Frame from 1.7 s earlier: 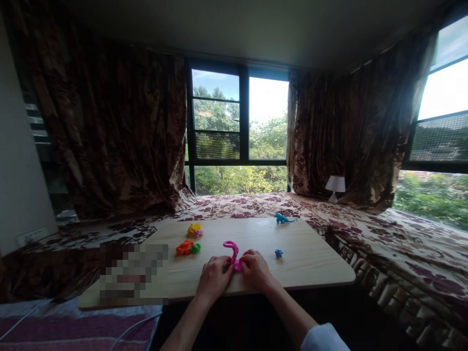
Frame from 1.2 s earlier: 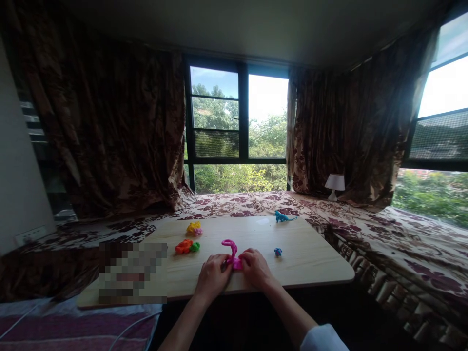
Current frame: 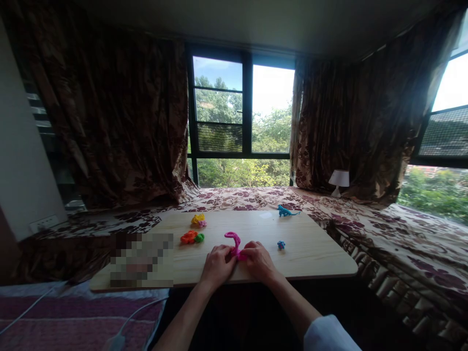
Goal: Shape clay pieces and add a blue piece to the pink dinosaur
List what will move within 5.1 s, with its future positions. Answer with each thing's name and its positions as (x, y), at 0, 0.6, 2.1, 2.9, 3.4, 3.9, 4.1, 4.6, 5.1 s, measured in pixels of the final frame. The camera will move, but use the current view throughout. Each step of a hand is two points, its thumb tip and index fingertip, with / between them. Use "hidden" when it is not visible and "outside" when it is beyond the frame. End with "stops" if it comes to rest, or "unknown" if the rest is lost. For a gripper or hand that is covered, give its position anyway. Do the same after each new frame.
right hand: (243, 254)/(242, 255) (244, 257)/(238, 256) (249, 257)/(249, 252) (248, 263)/(249, 260) (244, 253)/(245, 251) (284, 231)/(283, 229) (289, 233)/(288, 232) stops

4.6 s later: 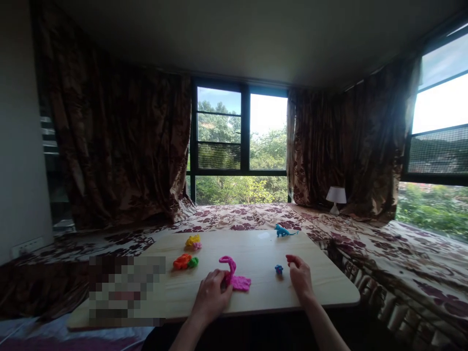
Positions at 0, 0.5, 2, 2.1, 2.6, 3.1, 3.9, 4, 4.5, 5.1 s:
pink clay dinosaur: (233, 278) (235, 277) (232, 276) (232, 277) (232, 277) (233, 275) (297, 258) (298, 258) (314, 255) (313, 255)
small blue clay piece: (279, 269) (279, 269) (237, 282) (237, 281) (239, 279) (238, 279) (302, 261) (303, 261) (319, 258) (319, 258)
left hand: (230, 283)/(233, 277) (229, 283)/(233, 278) (232, 283)/(230, 278) (232, 283)/(230, 277) (232, 283)/(230, 277) (232, 282)/(230, 277) (278, 265)/(276, 259) (267, 271)/(265, 266) (243, 279)/(246, 276) (244, 280)/(247, 279)
right hand: (287, 257)/(287, 256) (288, 257)/(288, 256) (240, 282)/(240, 272) (238, 282)/(239, 274) (238, 283)/(239, 275) (237, 282)/(238, 275) (299, 262)/(299, 256) (301, 264)/(301, 258) (316, 259)/(316, 258) (319, 257)/(317, 251)

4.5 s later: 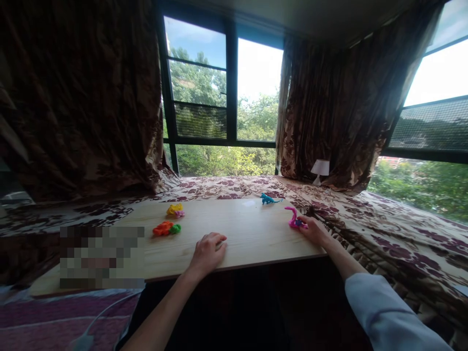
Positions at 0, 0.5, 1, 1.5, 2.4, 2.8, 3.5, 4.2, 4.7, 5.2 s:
pink clay dinosaur: (294, 220) (294, 220) (289, 218) (287, 217) (282, 214) stops
small blue clay piece: (298, 222) (298, 222) (295, 220) (291, 218) (285, 214) stops
orange clay lump: (162, 228) (162, 228) (162, 228) (162, 228) (162, 228) (162, 228) (162, 228) (165, 230) (168, 220) hidden
left hand: (224, 243)/(228, 241) (225, 244)/(228, 243) (225, 245)/(228, 244) (225, 245)/(228, 244) (224, 244)/(228, 244) (224, 245)/(228, 245) (226, 245)/(224, 243) (164, 226)/(165, 220) (170, 219)/(171, 215) unknown

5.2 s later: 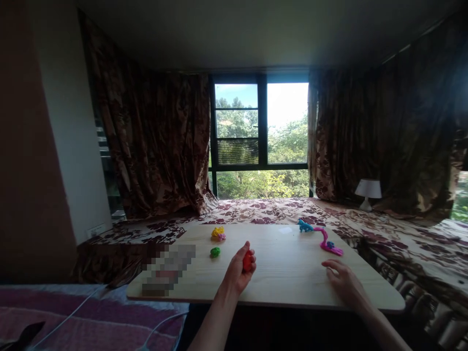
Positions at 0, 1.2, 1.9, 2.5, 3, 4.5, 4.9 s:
orange clay lump: hidden (276, 259) (282, 260) (263, 259) (254, 249) hidden hidden
right hand: (325, 268)/(319, 265) (274, 247)/(273, 256) (280, 245)/(278, 255) (267, 245)/(264, 243) (270, 250)/(269, 252) (265, 240)/(263, 254) (263, 240)/(259, 234)

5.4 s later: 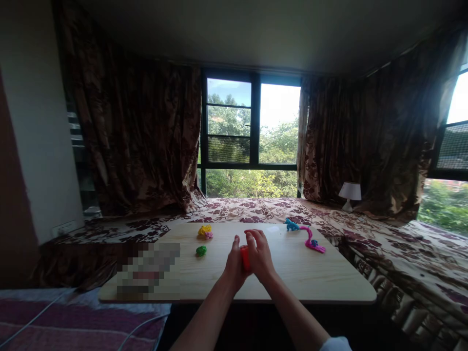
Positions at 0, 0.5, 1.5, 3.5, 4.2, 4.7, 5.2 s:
orange clay lump: (246, 258) (253, 258) hidden hidden hidden (248, 249) (239, 250)
right hand: (252, 234)/(245, 232) (254, 236)/(250, 251) (247, 236)/(245, 242) (249, 232)/(246, 243) (244, 233)/(240, 237) (253, 231)/(250, 243) (257, 231)/(250, 229)

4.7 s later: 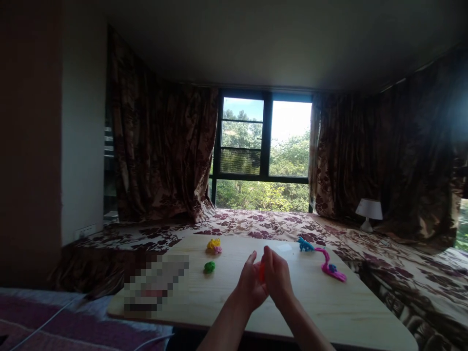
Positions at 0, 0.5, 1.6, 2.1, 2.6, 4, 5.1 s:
orange clay lump: (262, 272) (251, 272) hidden hidden hidden (259, 245) (259, 242)
left hand: (261, 251)/(273, 257) (249, 247)/(254, 261) (263, 259)/(276, 269) (260, 253)/(268, 254) unknown
right hand: (268, 252)/(264, 265) (272, 252)/(264, 249) (275, 251)/(271, 268) (261, 257)/(257, 256) (270, 262)/(269, 265) (258, 249)/(257, 238) (262, 251)/(261, 236)

